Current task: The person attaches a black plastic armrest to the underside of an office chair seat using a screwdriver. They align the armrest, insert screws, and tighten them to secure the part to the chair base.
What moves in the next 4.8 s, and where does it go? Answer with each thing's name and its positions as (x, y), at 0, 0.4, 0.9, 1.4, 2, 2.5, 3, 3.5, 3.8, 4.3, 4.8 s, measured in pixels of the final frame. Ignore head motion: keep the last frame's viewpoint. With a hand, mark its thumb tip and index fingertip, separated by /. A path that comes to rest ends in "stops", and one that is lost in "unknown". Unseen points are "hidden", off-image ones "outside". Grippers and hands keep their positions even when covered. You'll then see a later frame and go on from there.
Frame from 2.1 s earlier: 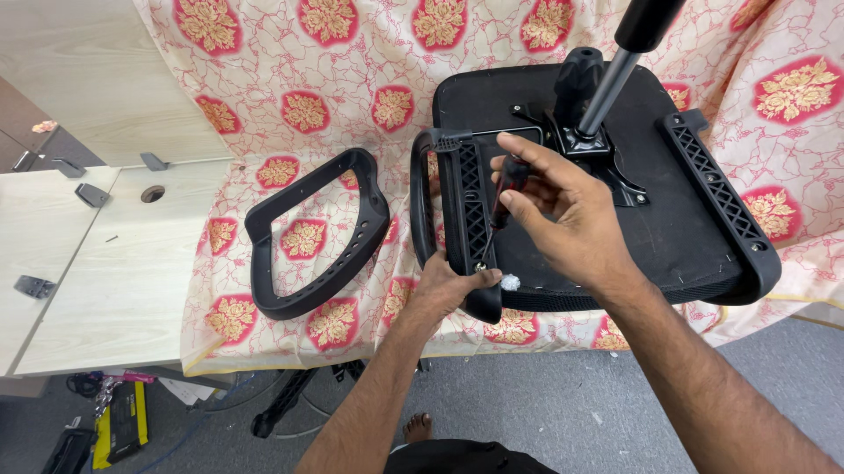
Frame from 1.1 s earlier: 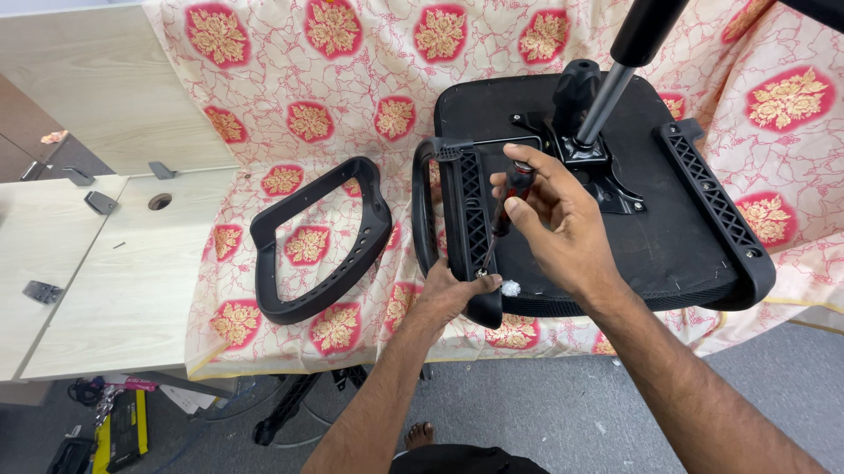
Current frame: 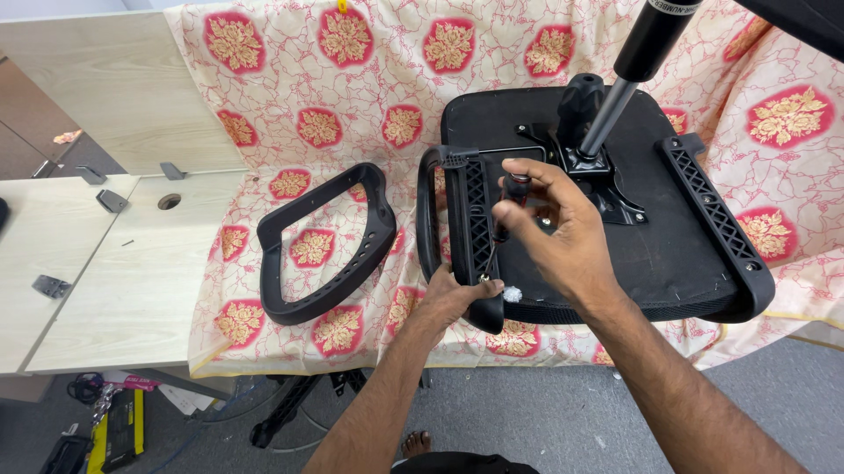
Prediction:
left hand: (501, 289)/(478, 272) (499, 290)/(478, 273) (499, 292)/(473, 272) (499, 293)/(477, 274) (502, 288)/(472, 287) (500, 292)/(480, 282) (503, 282)/(480, 278) (512, 286)/(456, 260) (511, 285)/(458, 263) stops
right hand: (503, 212)/(509, 168) (492, 215)/(486, 173) (496, 209)/(493, 167) (503, 213)/(495, 173) (500, 204)/(509, 169) (495, 220)/(501, 178) (518, 207)/(506, 166) (514, 209)/(512, 163) (509, 216)/(511, 175) (523, 219)/(534, 181) (517, 220)/(519, 178)

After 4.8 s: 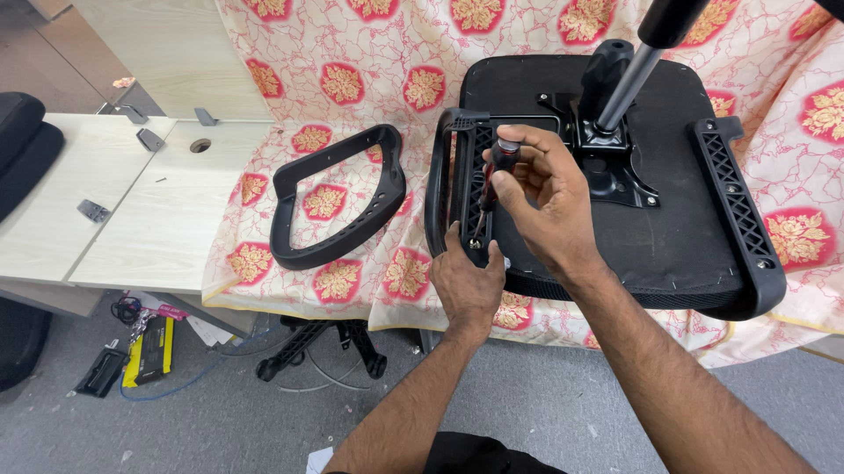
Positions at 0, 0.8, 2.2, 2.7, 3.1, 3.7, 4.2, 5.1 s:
red and black screwdriver: (491, 191) (492, 173) (503, 229) (539, 265) (529, 268) (474, 259) (406, 275) (405, 270)
metal armrest screw: (475, 244) (475, 244) (477, 243) (488, 237) (484, 223) (440, 213) (389, 244) (390, 236)
left hand: (496, 249)/(455, 227) (493, 253)/(451, 226) (497, 268)/(453, 229) (484, 241)/(472, 209) (473, 223)/(478, 223) (434, 219)/(437, 213) (390, 244)/(390, 238) (385, 236)/(385, 229)
right hand: (498, 180)/(503, 135) (487, 148)/(516, 86) (489, 236)/(495, 227) (496, 226)/(503, 248) (489, 222)/(488, 233) (432, 217)/(436, 215) (380, 240)/(384, 233) (386, 242)/(386, 237)

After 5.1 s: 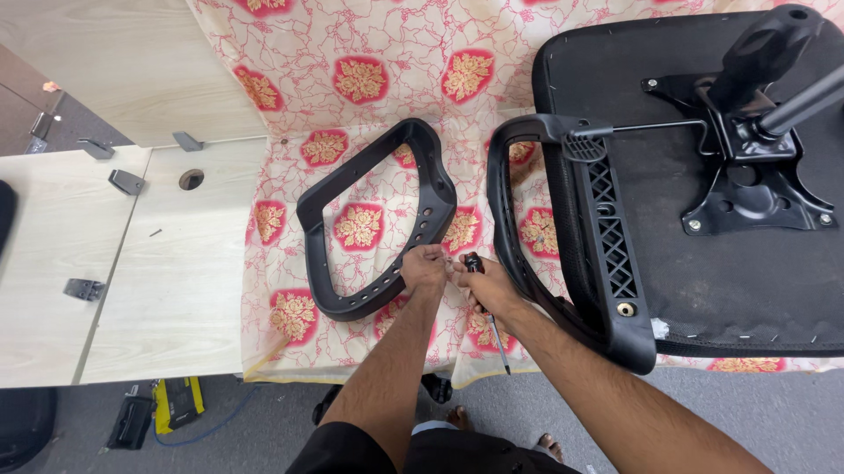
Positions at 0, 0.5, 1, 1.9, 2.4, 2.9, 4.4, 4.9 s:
red and black screwdriver: (489, 311) (481, 304) (569, 267) (817, 89) (690, 67) (665, 75) (663, 65) (655, 92)
left hand: (440, 260)/(438, 251) (444, 259)/(454, 250) (539, 211)/(551, 212) (628, 200)/(592, 205) (618, 203)/(589, 202) (616, 202)/(580, 208) (615, 199)/(579, 206) (623, 200)/(589, 200)
right hand: (460, 280)/(455, 271) (459, 259)/(457, 260) (534, 234)/(530, 186) (840, 58)/outside (708, 45)/(753, 4) (680, 55)/(718, 17) (678, 38)/(697, 4) (649, 71)/(684, 103)

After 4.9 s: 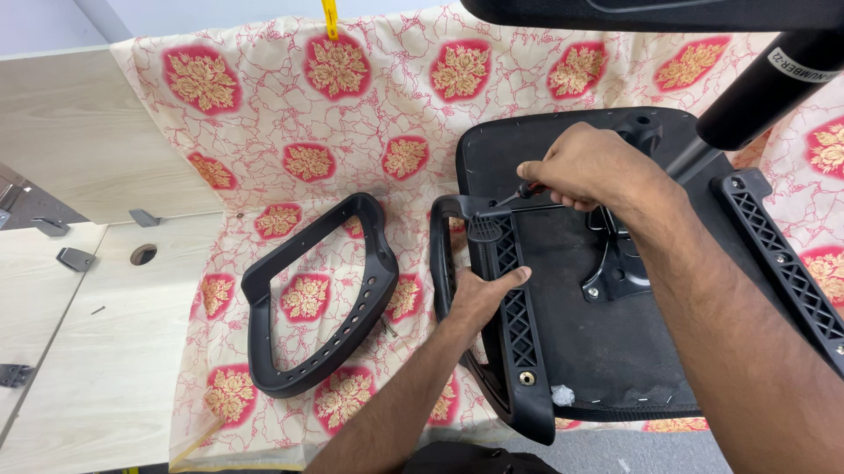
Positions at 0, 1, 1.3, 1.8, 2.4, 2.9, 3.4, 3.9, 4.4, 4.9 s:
red and black screwdriver: (531, 188) (530, 187) (526, 190) (519, 185) (522, 180) (524, 182) (516, 174) (528, 173) (513, 170) (513, 176)
left hand: (527, 274)/(506, 271) (526, 252)/(505, 258) stops
right hand: (524, 171)/(556, 197) (540, 192)/(553, 183) (533, 193)/(548, 178) (525, 194)/(516, 185) (529, 188)/(537, 178) (523, 190)/(556, 191) (544, 178)/(529, 169) (522, 169)/(562, 176) (531, 180)/(514, 166) (518, 181)/(540, 169)

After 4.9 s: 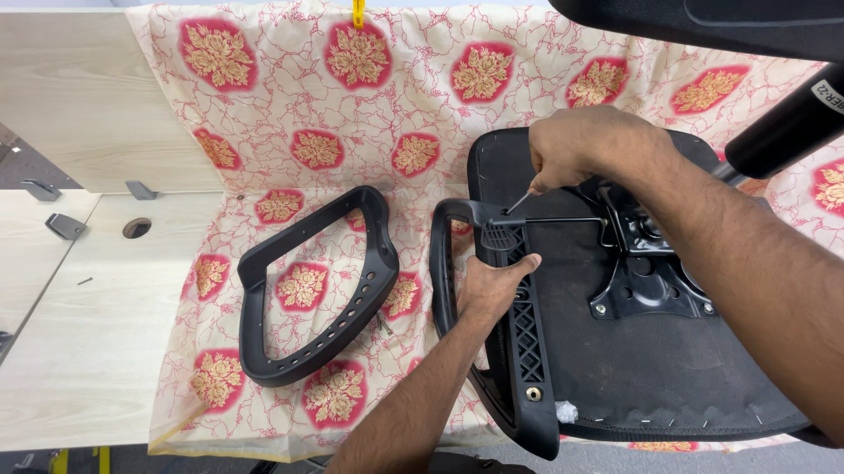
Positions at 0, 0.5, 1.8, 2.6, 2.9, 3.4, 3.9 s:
red and black screwdriver: (537, 188) (537, 188) (547, 172) (541, 173) (541, 167) (541, 172) (555, 176)
right hand: (542, 194)/(565, 185) (526, 182)/(541, 169) (606, 94)/(580, 132) (580, 96)/(579, 129) (573, 97)/(557, 127) (592, 105)/(567, 130) (608, 94)/(600, 137)

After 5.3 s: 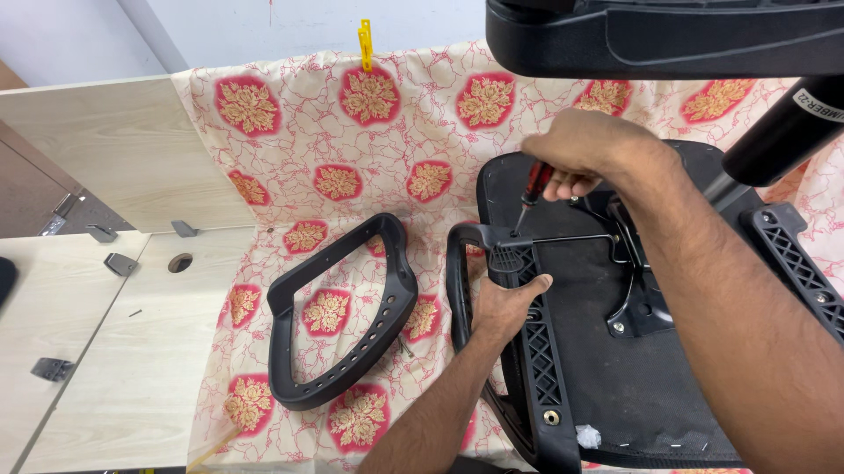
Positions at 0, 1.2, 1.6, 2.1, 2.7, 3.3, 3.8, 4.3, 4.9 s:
red and black screwdriver: (533, 192) (541, 202) (539, 196) (538, 207) (547, 202) (554, 208) (549, 200) (548, 205) (550, 196)
left hand: (549, 282)/(528, 283) (552, 281)/(516, 293) (554, 279)/(529, 296) (553, 278)/(503, 288) (552, 281)/(516, 285) (567, 372)/(517, 342) (562, 387)/(535, 348) stops
right hand: (530, 150)/(548, 186) (543, 201)/(568, 199) (559, 196)/(541, 193) (543, 203)/(545, 197) (566, 214)/(548, 200) (564, 210)/(568, 204) (559, 204)/(549, 191) (561, 211)/(556, 203) (559, 201)/(546, 182)

